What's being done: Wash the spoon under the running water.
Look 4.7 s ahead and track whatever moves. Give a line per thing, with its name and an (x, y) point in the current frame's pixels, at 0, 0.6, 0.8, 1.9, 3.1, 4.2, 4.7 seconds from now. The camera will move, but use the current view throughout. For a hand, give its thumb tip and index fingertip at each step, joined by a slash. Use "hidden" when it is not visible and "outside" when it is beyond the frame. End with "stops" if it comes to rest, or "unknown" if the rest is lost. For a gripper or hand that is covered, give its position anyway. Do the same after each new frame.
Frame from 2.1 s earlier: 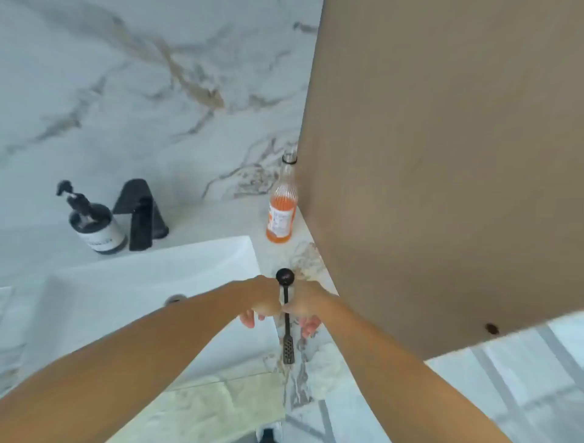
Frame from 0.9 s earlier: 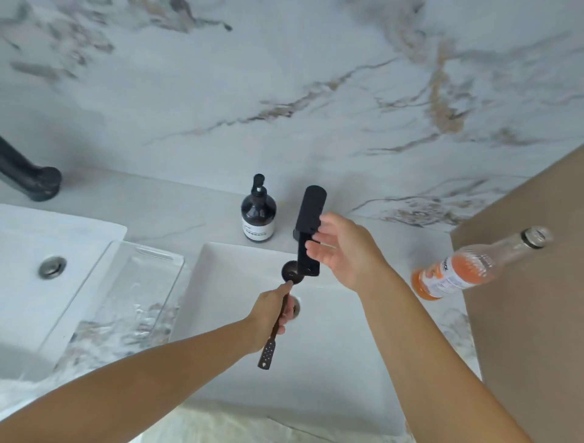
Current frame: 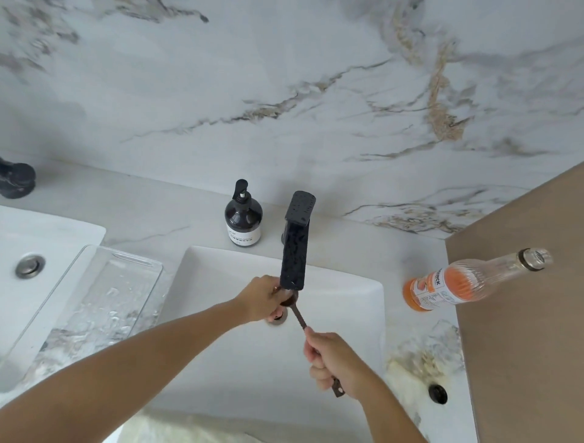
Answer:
dark long-handled spoon: (310, 335) (292, 337) (301, 316) (292, 326) (334, 289) (345, 275) (312, 314)
left hand: (284, 291)/(286, 301) (288, 292)/(297, 293) (267, 294)/(283, 296) (273, 295)/(286, 291) (286, 312)/(302, 310) (302, 294)/(314, 295) (284, 285)/(296, 282)
right hand: (308, 325)/(317, 353) (287, 324)/(290, 356) (308, 315)/(322, 348) (290, 340)/(296, 361) (371, 263)/(377, 275) (385, 247)/(386, 262) (335, 359)/(338, 365)

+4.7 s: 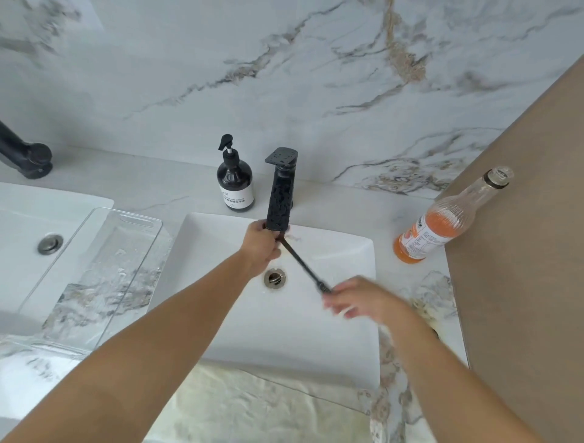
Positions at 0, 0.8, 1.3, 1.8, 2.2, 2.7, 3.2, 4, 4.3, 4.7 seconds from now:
dark long-handled spoon: (299, 259) (296, 260) (280, 275) (325, 236) (315, 215) (289, 229) (290, 211) (287, 225) (285, 230) (284, 237)
left hand: (274, 237)/(284, 231) (270, 235)/(279, 233) (268, 238)/(274, 237) (281, 249)/(289, 248) (292, 238)/(284, 261) (259, 249)/(264, 263) (267, 253)/(270, 257) (262, 253)/(261, 276) (258, 253)/(251, 280) (249, 234)/(250, 241)
right hand: (322, 299)/(325, 303) (321, 296)/(322, 302) (287, 327)/(288, 330) (345, 222)/(342, 231) (302, 240)/(300, 242) (270, 254)/(266, 254) (274, 255)/(270, 243) (279, 237)/(270, 241) (268, 242)/(270, 239) (313, 227)/(311, 229)

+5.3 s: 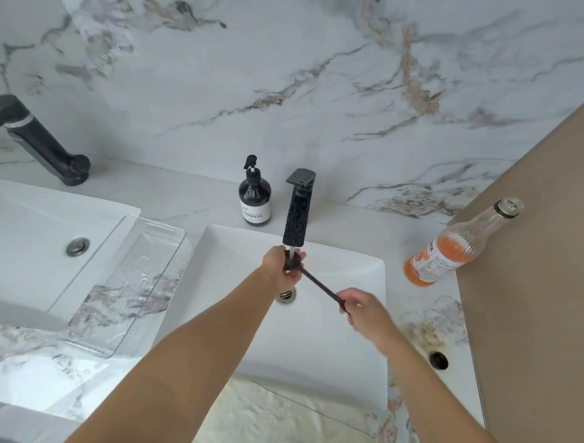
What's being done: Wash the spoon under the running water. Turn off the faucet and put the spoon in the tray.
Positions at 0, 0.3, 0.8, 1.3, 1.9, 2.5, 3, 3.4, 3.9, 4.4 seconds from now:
dark long-handled spoon: (319, 284) (318, 296) (310, 297) (303, 300) (327, 282) (308, 304) (309, 305) (306, 307) (278, 294) (273, 260)
left hand: (289, 253)/(298, 251) (302, 248)/(306, 246) (300, 244)/(305, 242) (297, 246)/(303, 245) (282, 232)/(319, 240) (270, 207)/(283, 222) (289, 168)/(286, 189) (278, 196)/(273, 217) (301, 226)/(289, 256) (297, 137)/(299, 208)
right hand: (349, 304)/(337, 304) (325, 297)/(332, 322) (316, 301)/(324, 323) (309, 304)/(311, 324) (336, 304)/(322, 328) (317, 309)/(309, 321) (315, 310)/(308, 324) (312, 312)/(305, 326) (283, 297)/(271, 317) (242, 275)/(271, 290)

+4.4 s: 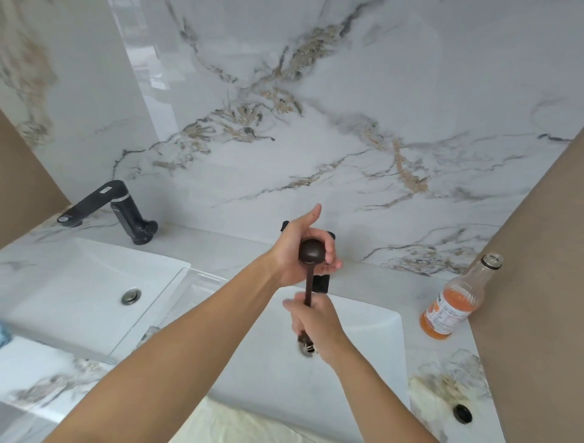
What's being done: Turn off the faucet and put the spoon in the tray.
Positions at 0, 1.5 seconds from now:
dark long-handled spoon: (308, 292) (172, 320)
left hand: (325, 209)/(328, 254) (179, 312)/(185, 310)
right hand: (284, 307)/(306, 318) (160, 340)/(165, 339)

